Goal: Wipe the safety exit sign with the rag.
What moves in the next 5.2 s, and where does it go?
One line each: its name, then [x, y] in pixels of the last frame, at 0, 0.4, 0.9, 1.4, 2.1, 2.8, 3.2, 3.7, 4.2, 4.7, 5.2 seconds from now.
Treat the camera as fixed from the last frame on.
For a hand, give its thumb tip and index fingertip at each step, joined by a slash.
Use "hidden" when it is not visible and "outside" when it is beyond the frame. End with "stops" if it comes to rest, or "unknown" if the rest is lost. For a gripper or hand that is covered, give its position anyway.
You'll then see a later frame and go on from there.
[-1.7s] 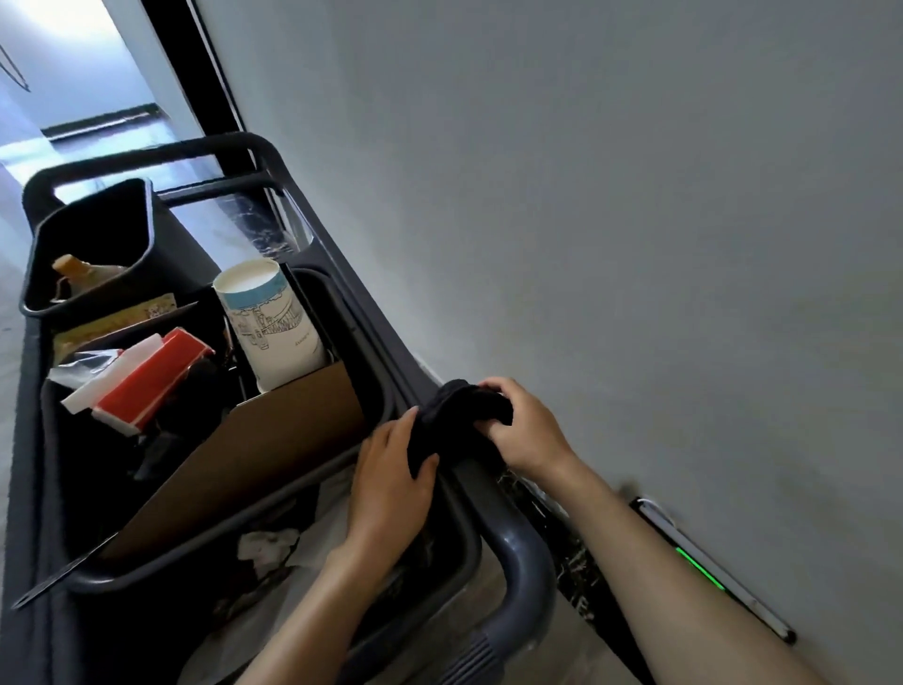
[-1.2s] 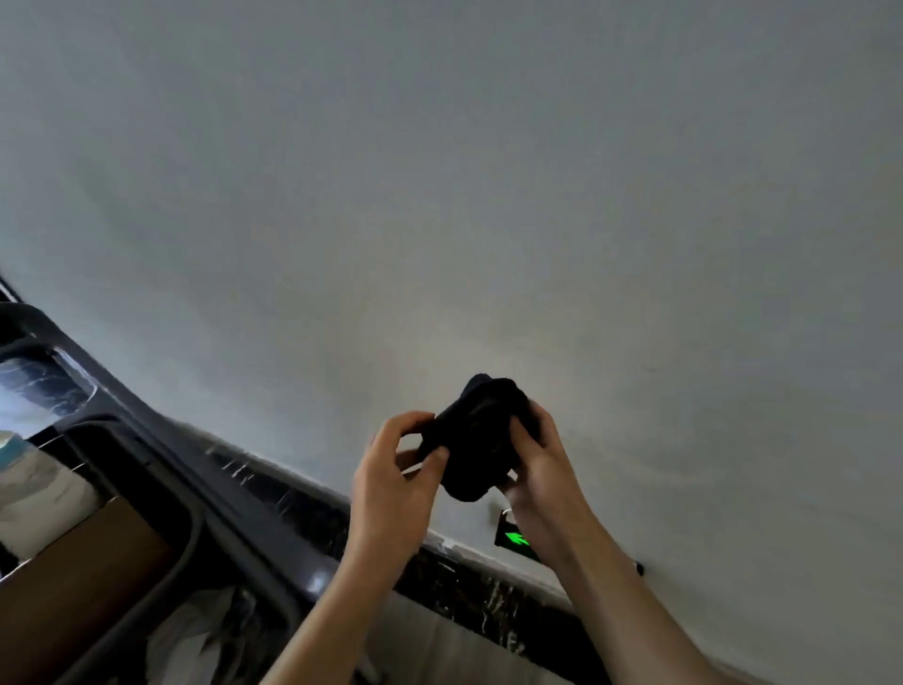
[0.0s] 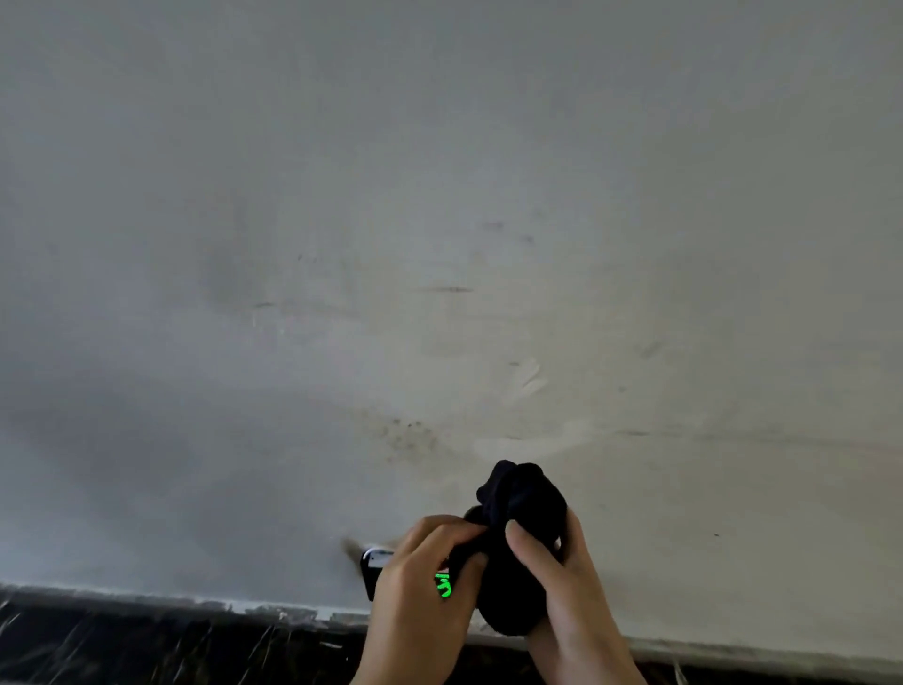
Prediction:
black rag: [516, 537] [504, 566] [511, 602] [435, 566] [391, 565] [462, 573] [494, 576] [506, 601] [550, 603] [545, 594] [530, 630]
left hand: [477, 561]/[499, 545] [469, 566]/[475, 545] [418, 461]/[425, 424] [419, 444]/[427, 413] stops
right hand: [505, 538]/[519, 485] [494, 570]/[509, 528] [496, 615]/[516, 563] [434, 584]/[428, 560] [395, 596]/[383, 561] [468, 602]/[456, 567] [500, 603]/[492, 566] [499, 633]/[501, 596] [535, 603]/[563, 578] [535, 591]/[557, 572] [526, 621]/[540, 599]

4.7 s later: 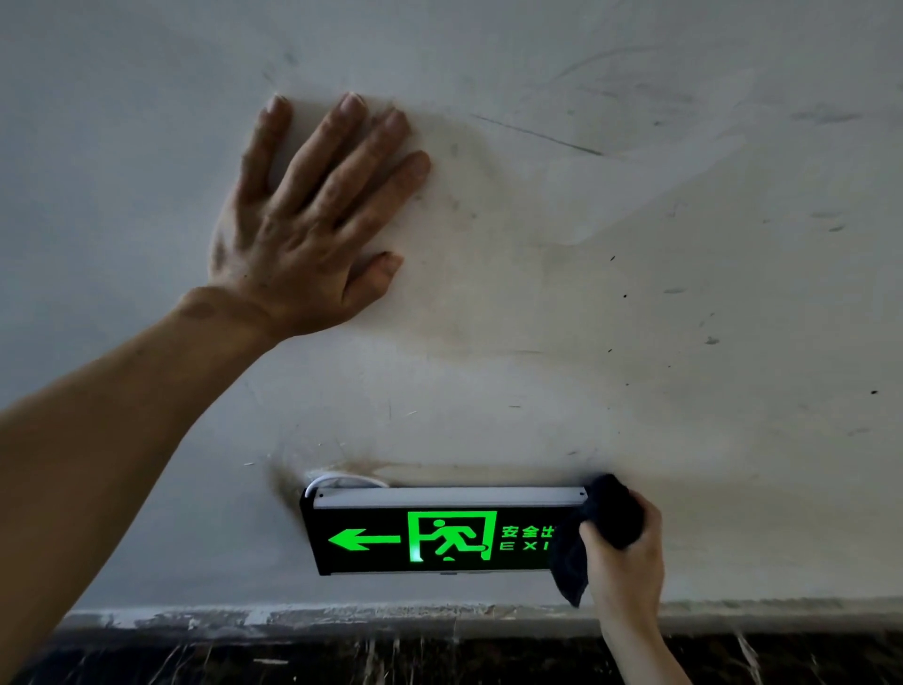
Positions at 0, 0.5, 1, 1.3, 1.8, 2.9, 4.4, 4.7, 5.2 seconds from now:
black rag: [595, 530] [569, 593] hidden hidden hidden hidden hidden hidden hidden
right hand: [582, 525]/[614, 492] [565, 580]/[582, 546] unknown

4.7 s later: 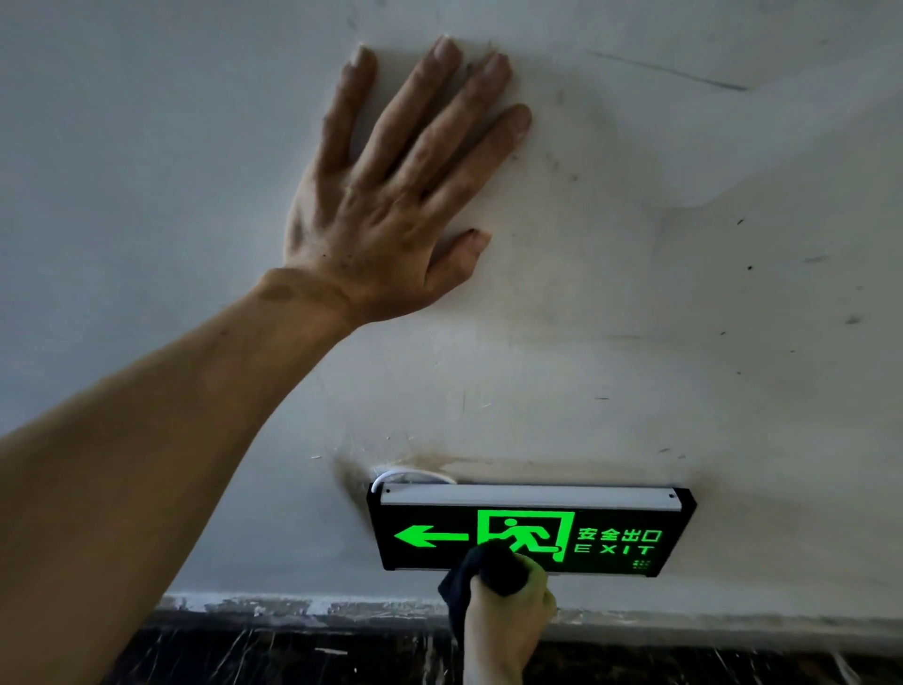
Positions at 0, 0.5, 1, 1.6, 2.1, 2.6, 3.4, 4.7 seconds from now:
black rag: hidden hidden hidden [548, 507] [297, 510] [352, 509] [385, 598] outside

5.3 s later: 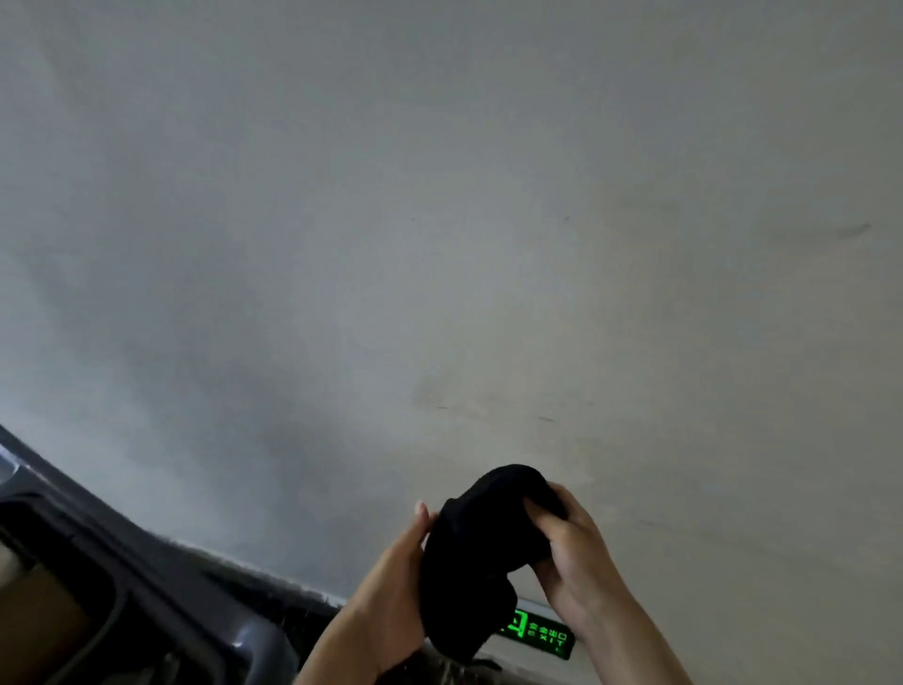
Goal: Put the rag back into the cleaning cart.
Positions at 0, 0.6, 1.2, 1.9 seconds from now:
black rag: [480, 554] [210, 572] [169, 606] [160, 625]
left hand: [417, 512]/[459, 518] [149, 626]/[170, 591] [117, 680]/[122, 656] outside
right hand: [513, 501]/[505, 485] [268, 520]/[268, 514] [218, 547]/[208, 544] [218, 568]/[195, 556]

